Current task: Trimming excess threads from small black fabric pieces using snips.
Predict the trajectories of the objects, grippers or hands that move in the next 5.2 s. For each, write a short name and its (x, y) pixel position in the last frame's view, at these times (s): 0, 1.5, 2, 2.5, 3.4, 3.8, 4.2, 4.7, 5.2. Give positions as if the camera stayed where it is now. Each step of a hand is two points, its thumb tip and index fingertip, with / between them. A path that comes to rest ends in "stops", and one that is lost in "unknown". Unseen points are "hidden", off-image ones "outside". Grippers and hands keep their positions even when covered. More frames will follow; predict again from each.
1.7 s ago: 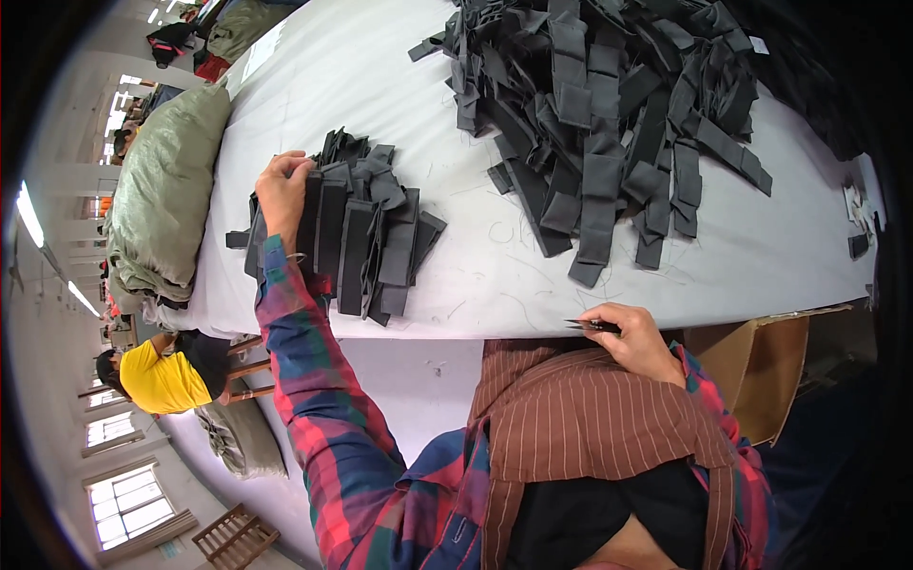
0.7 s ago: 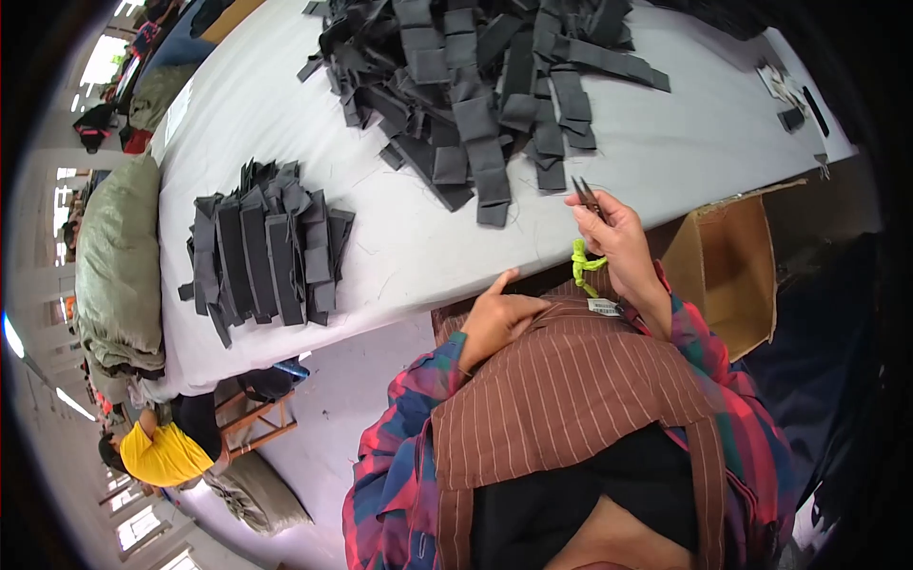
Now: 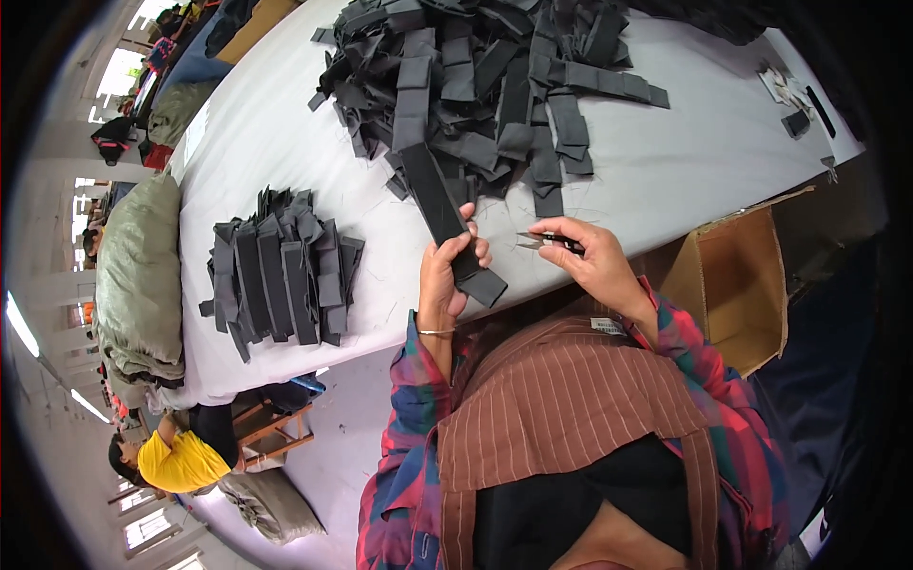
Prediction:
black thread snips: (552, 241) (535, 187) (489, 217) (459, 198) (478, 245) (479, 246) (510, 246) (518, 272) (530, 263)
black fabric strip: (447, 224) (418, 250) (418, 268) (418, 289) (450, 299) (454, 302) (473, 304) (511, 318) (525, 316)
left hand: (462, 232)/(469, 209) (451, 289)/(442, 255) (428, 288)/(435, 272) (397, 300)/(442, 287) (420, 290)/(474, 291) (424, 292)/(480, 294) (441, 299)/(503, 293) (480, 306)/(537, 304) (499, 300)/(549, 302)
right hand: (541, 251)/(537, 231) (538, 189)/(533, 181) (488, 226)/(484, 207) (462, 201)/(461, 192) (480, 250)/(476, 231) (479, 253)/(474, 237) (506, 248)/(507, 235) (520, 278)/(524, 268) (533, 267)/(536, 258)

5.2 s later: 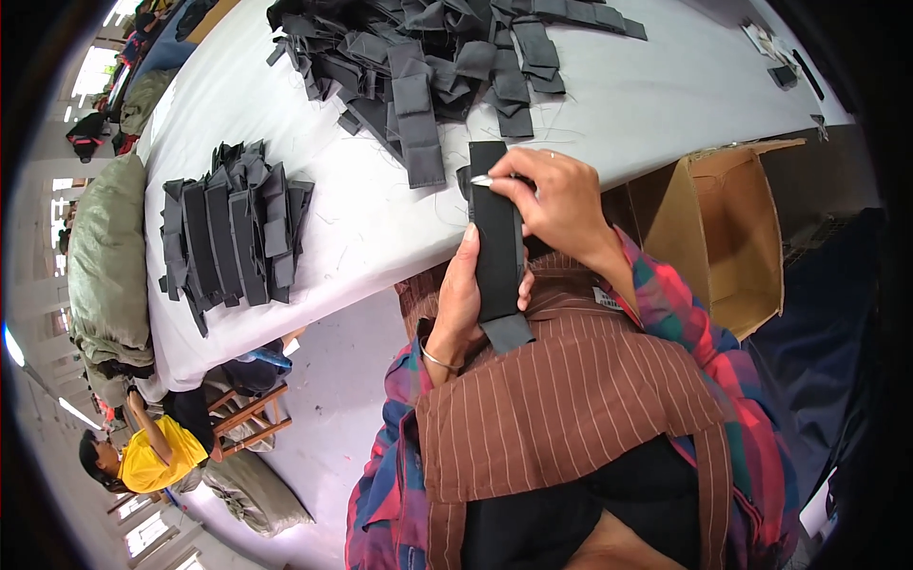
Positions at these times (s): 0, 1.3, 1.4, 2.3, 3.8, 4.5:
black thread snips: (499, 182) (529, 239) (527, 240) (516, 244) (527, 257) (511, 192)
black fabric strip: (496, 245) (466, 236) (466, 236) (467, 239) (477, 254) (463, 255)
left hand: (464, 226)/(525, 233) (428, 222)/(485, 198) (429, 220)/(484, 195) (428, 224)/(487, 196) (513, 287)/(514, 253) (462, 273)/(465, 243)
right hand: (503, 186)/(505, 176) (526, 245)/(523, 222) (526, 245)/(522, 225) (522, 245)/(523, 228) (509, 263)/(486, 243) (485, 213)/(484, 178)

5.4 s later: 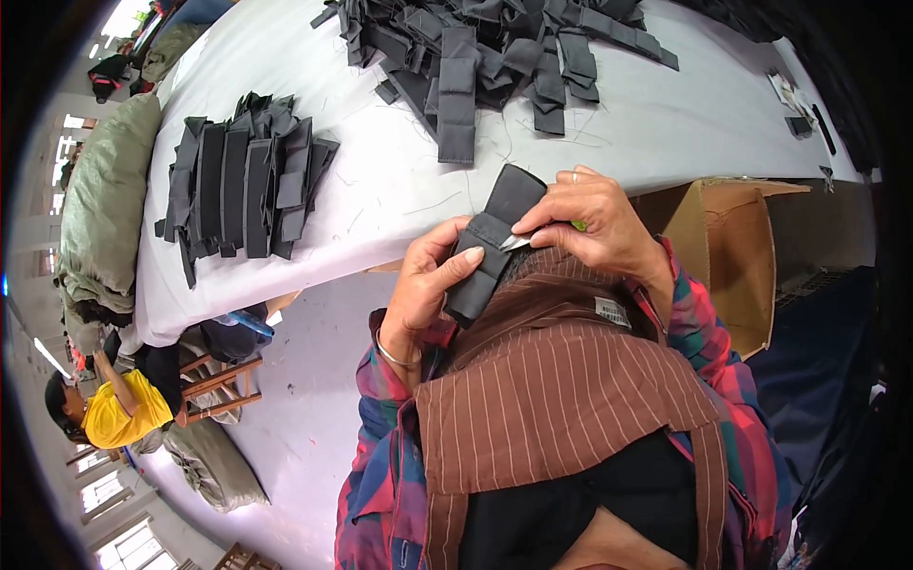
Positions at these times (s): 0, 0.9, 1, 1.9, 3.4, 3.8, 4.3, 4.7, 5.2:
black thread snips: (524, 239) (494, 236) (493, 230) (527, 196) (523, 208) (524, 208) (504, 219) (493, 222) (511, 191)
black fabric strip: (492, 242) (478, 225) (467, 222) (485, 173) (488, 181) (488, 183) (503, 197) (503, 191) (443, 210)
left hand: (482, 249)/(490, 230) (482, 255)/(472, 239) (478, 254)/(470, 237) (483, 215)/(474, 218) (494, 228)/(478, 232) (494, 228)/(480, 232) (473, 254)/(475, 250) (487, 255)/(487, 254) (447, 231)/(427, 240)
right hand: (538, 244)/(527, 229) (506, 235)/(489, 216) (503, 229)/(490, 215) (531, 204)/(527, 185) (523, 218)/(524, 204) (525, 215)/(527, 201) (510, 225)/(510, 210) (498, 225)/(506, 219) (510, 195)/(513, 178)

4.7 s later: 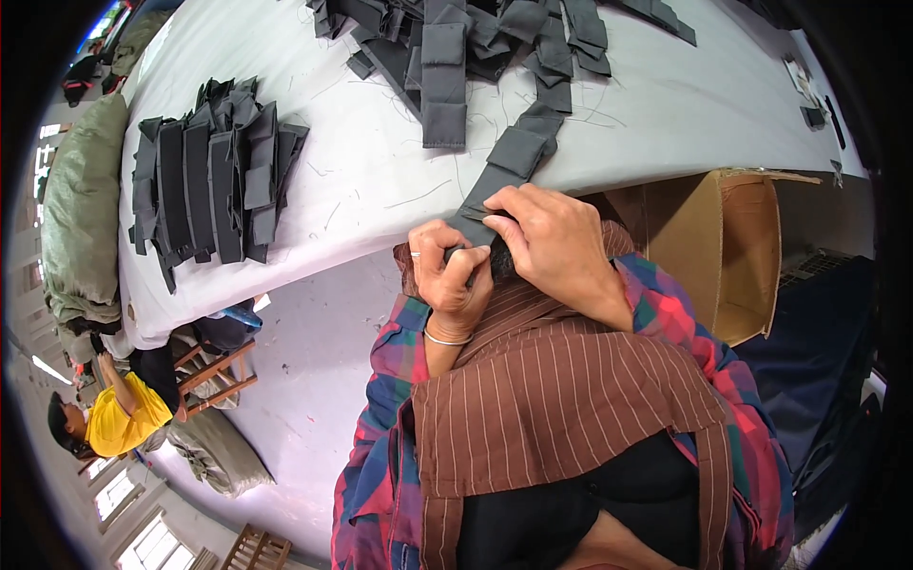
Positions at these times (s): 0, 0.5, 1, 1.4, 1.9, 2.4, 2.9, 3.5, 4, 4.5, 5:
black thread snips: (488, 215) (511, 189) (485, 221) (475, 213) (504, 231) (503, 265) (482, 201) (514, 244) (527, 231) (538, 229) (528, 234)
black fabric strip: (499, 177) (430, 202) (474, 177) (487, 174) (413, 182) (431, 204) (446, 187) (441, 187) (433, 193) stops
left hand: (481, 248)/(481, 252) (436, 225)/(413, 239) (456, 242)/(455, 250) (463, 248)/(466, 257) (432, 221)/(431, 195) (423, 220)/(417, 178) (459, 223)/(475, 188) (471, 223)/(455, 184) (461, 221)/(445, 184) stops
right hand: (493, 220)/(503, 212) (510, 194)/(514, 174) (488, 227)/(491, 212) (483, 212)/(488, 203) (493, 246)/(481, 206) (520, 257)/(499, 250) (479, 211)/(478, 200) (519, 257)/(518, 231) (530, 244)/(499, 229) (542, 239)/(537, 217) (536, 242)/(527, 222)

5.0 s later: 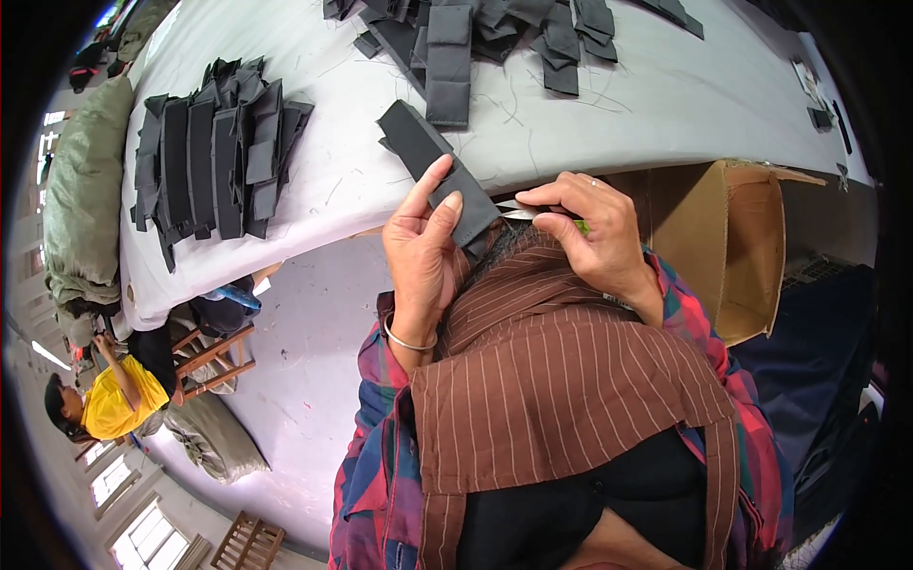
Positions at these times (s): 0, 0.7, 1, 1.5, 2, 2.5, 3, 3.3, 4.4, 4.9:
black thread snips: (531, 211) (504, 237) (520, 238) (517, 158) (524, 159) (508, 108) (594, 142) (555, 185) (523, 224) (519, 194)
black fabric strip: (439, 171) (442, 175) (459, 184) (488, 234) (473, 230) (487, 209) (507, 203) (477, 173) (436, 196) (421, 184)
left hand: (458, 196)/(446, 160) (472, 202)/(454, 165) (473, 200)/(474, 170) (484, 178)/(503, 151) (448, 168)/(476, 150) (448, 148)/(493, 139) (494, 243)/(485, 170) (456, 200)/(437, 137) (433, 203)/(402, 174) (431, 200)/(380, 163)
right hand: (540, 219)/(531, 198) (519, 242)/(515, 224) (527, 227)/(512, 209) (510, 171)/(495, 173) (524, 178)/(513, 134) (489, 122)/(488, 118) (563, 155)/(551, 160) (524, 212)/(501, 187) (547, 218)/(512, 205) (530, 208)/(523, 176)

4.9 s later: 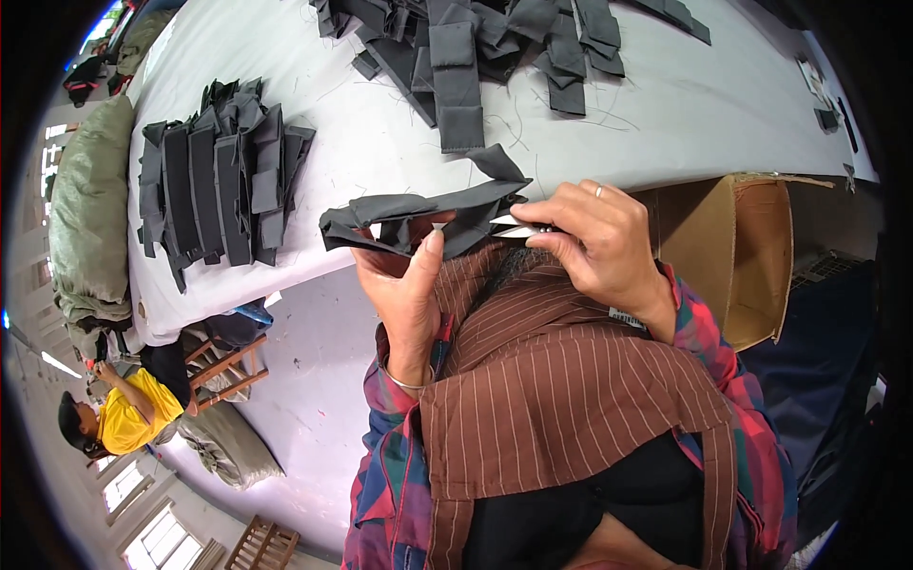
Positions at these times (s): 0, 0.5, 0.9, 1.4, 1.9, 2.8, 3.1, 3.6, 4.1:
black thread snips: (524, 227) (514, 229) (507, 227) (495, 223) (492, 218) (483, 179) (492, 178) (519, 186) (526, 210)
black fabric strip: (425, 218) (429, 215) (428, 214) (436, 218) (426, 220) (486, 249) (478, 264) (479, 279) (484, 269)
left hand: (435, 235)/(383, 196) (447, 235)/(395, 200) (455, 235)/(408, 204) (473, 243)/(428, 211) (468, 235)/(416, 200) (479, 232)/(448, 174) (476, 260)/(469, 182) (472, 282)/(494, 214) (473, 267)/(498, 245)
right hand: (534, 240)/(527, 209) (528, 238)/(524, 219) (518, 239)/(512, 217) (519, 233)/(504, 213) (513, 229)/(504, 214) (492, 185)/(486, 169) (511, 177)/(495, 159) (532, 193)/(519, 181) (531, 216)/(519, 205)

